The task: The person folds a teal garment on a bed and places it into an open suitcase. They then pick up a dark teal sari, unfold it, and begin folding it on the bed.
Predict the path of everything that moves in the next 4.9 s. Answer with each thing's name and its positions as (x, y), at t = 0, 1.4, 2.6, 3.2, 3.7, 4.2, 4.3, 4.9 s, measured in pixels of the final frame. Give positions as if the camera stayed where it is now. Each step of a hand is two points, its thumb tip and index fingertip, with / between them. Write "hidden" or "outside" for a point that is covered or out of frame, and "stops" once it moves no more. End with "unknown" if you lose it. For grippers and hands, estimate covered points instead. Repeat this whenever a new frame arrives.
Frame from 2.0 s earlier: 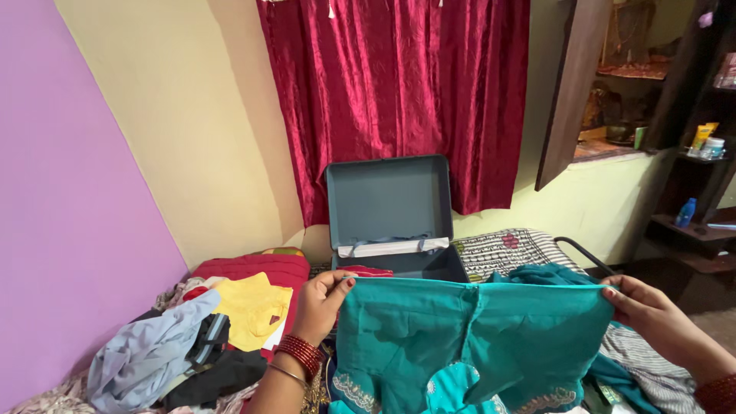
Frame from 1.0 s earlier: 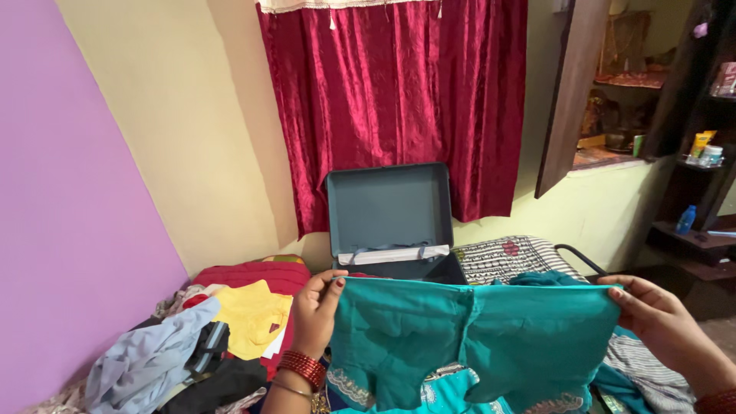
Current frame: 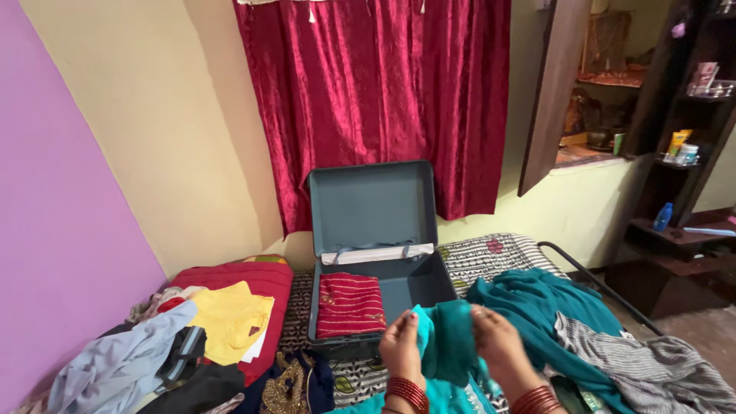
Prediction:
teal embroidered blouse: (449, 343) (443, 379) (434, 386) (436, 356) (444, 366) (439, 348) (441, 349) (432, 354)
left hand: (411, 314)/(411, 309) (425, 337)/(420, 323) (401, 408)/(388, 381) outside/(406, 411) (411, 400)/(403, 387) (377, 373)/(372, 356) (376, 375)/(373, 357) (361, 346)/(352, 327)
right hand: (475, 310)/(467, 307) (451, 337)/(448, 318) (410, 336)/(407, 313) (432, 304)/(429, 280) (435, 323)/(428, 299) (464, 300)/(463, 281) (469, 300)/(469, 282) (492, 313)/(497, 296)

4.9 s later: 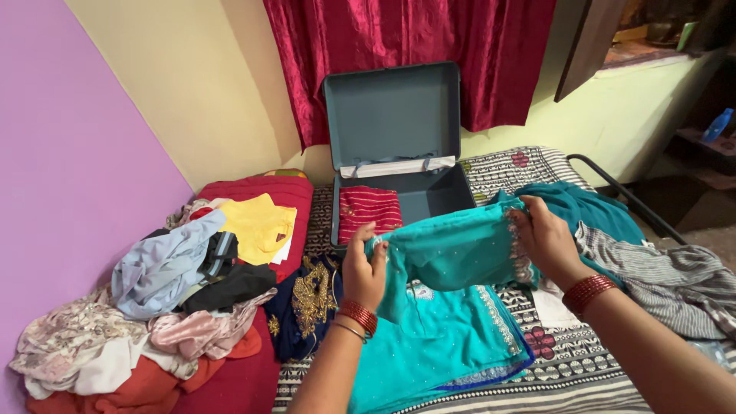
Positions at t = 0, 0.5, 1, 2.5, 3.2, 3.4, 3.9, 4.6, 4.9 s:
teal embroidered blouse: (451, 251) (439, 276) (432, 314) (437, 260) (416, 297) (432, 299) (433, 325) (424, 306) (424, 312)
left hand: (382, 242)/(373, 224) (420, 240)/(420, 228) (448, 267)/(448, 248) (450, 290)/(439, 272) (413, 282)/(414, 271) (434, 298)/(435, 283) (436, 288)/(428, 296) (361, 260)/(361, 252) (358, 256)/(361, 250)
right hand: (515, 213)/(521, 198) (510, 279)/(507, 271) (436, 294)/(431, 268) (453, 256)/(446, 255) (425, 302)/(423, 283) (447, 274)/(439, 276) (445, 294)/(438, 295) (499, 256)/(494, 255) (499, 251)/(491, 249)

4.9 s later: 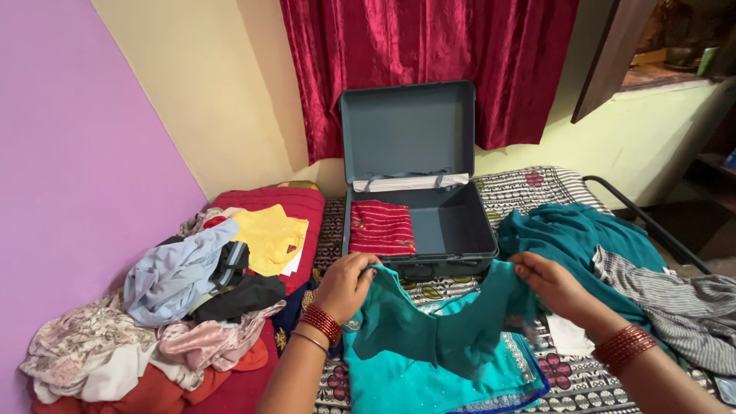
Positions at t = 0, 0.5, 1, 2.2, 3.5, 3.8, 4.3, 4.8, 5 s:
teal embroidered blouse: (438, 330) (445, 328) (434, 325) (448, 300) (473, 305) (479, 310) (447, 325) (437, 324) (434, 325)
left hand: (372, 270)/(375, 264) (372, 261)/(379, 255) (388, 265)/(391, 263) (444, 266)/(445, 257) (432, 300)/(421, 280) (426, 296)/(417, 276) (421, 292)/(416, 266) (427, 286)/(425, 254) (419, 283)/(417, 254)
right hand: (515, 269)/(506, 267) (518, 257)/(504, 258) (478, 257)/(471, 259) (466, 262)/(463, 252) (484, 257)/(478, 247) (497, 269)/(493, 263) (494, 298)/(490, 297) (468, 313)/(461, 285) (455, 297)/(454, 294)

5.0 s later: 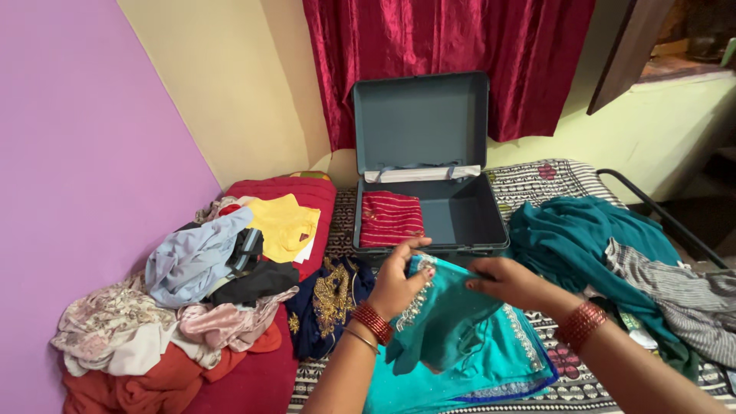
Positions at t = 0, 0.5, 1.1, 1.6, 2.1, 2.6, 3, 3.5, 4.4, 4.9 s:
teal embroidered blouse: (445, 313) (459, 320) (453, 328) (435, 316) (445, 387) (440, 353) (443, 348) (431, 344) (421, 335) (439, 343)
left hand: (432, 271)/(429, 242) (396, 279)/(394, 261) (417, 343)/(434, 340) (409, 333)/(419, 320) (413, 327)/(414, 316) (406, 333)/(392, 320) (407, 336)/(390, 321) (388, 323)/(386, 300) (381, 322)/(376, 309) (439, 305)/(437, 286)
right hand: (466, 286)/(466, 283) (439, 273)/(436, 269) (436, 263)/(434, 265) (435, 276)/(429, 271) (412, 382)/(404, 385) (471, 306)/(455, 303) (476, 300)/(473, 293) (477, 327)/(463, 307) (449, 297)/(444, 287) (435, 297)/(430, 280)

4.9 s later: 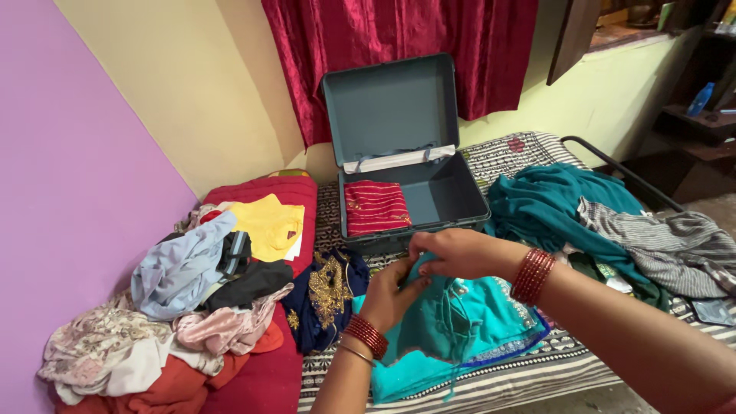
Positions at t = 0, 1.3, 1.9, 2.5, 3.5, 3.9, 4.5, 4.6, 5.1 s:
teal embroidered blouse: (431, 316) (389, 284) (343, 278) (361, 299) (386, 288) (398, 302) (395, 299) (393, 298) (381, 290)
left hand: (428, 280)/(424, 264) (370, 235)/(368, 233) (316, 230)/(314, 233) (341, 258)/(341, 256) (374, 247)/(380, 239) (387, 256)/(394, 245) (378, 247)/(377, 234) (375, 245)/(372, 233) (360, 245)/(353, 236)
right hand: (423, 273)/(417, 258) (438, 317)/(436, 310) (513, 324)/(509, 325) (564, 223)/(552, 229) (409, 292)/(402, 295) (401, 289)/(395, 291) (391, 273)/(381, 271) (391, 272)/(379, 269) (391, 281)/(385, 264)

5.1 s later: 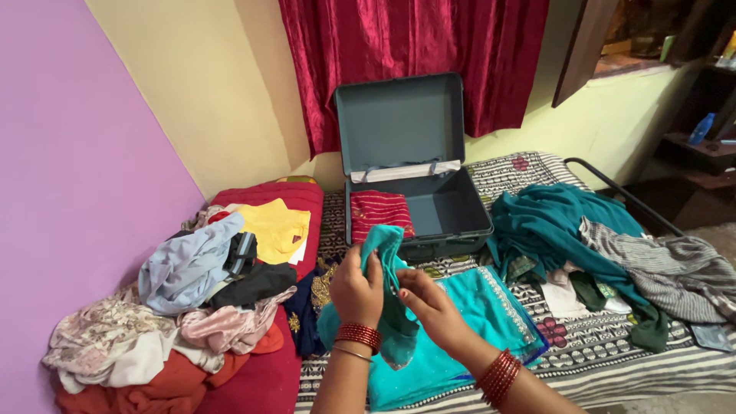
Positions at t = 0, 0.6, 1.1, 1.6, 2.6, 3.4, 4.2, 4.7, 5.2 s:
teal embroidered blouse: (392, 299) (407, 313) (423, 335) (446, 347) (497, 273) (471, 299) (484, 310) (487, 319) (488, 312)
left hand: (374, 253)/(366, 244) (400, 271)/(395, 264) (429, 296)/(424, 282) (455, 311)/(447, 298) (462, 335)/(458, 328) (470, 377)/(467, 368) (475, 391)/(470, 381) (479, 381)/(476, 374) (475, 373)/(464, 357)
right hand: (402, 290)/(396, 274) (407, 287)/(412, 230) (427, 323)/(418, 305) (444, 341)/(439, 322) (504, 273)/(504, 266) (492, 314)/(484, 309) (497, 344)/(489, 344) (521, 369)/(521, 372) (527, 331)/(544, 317)

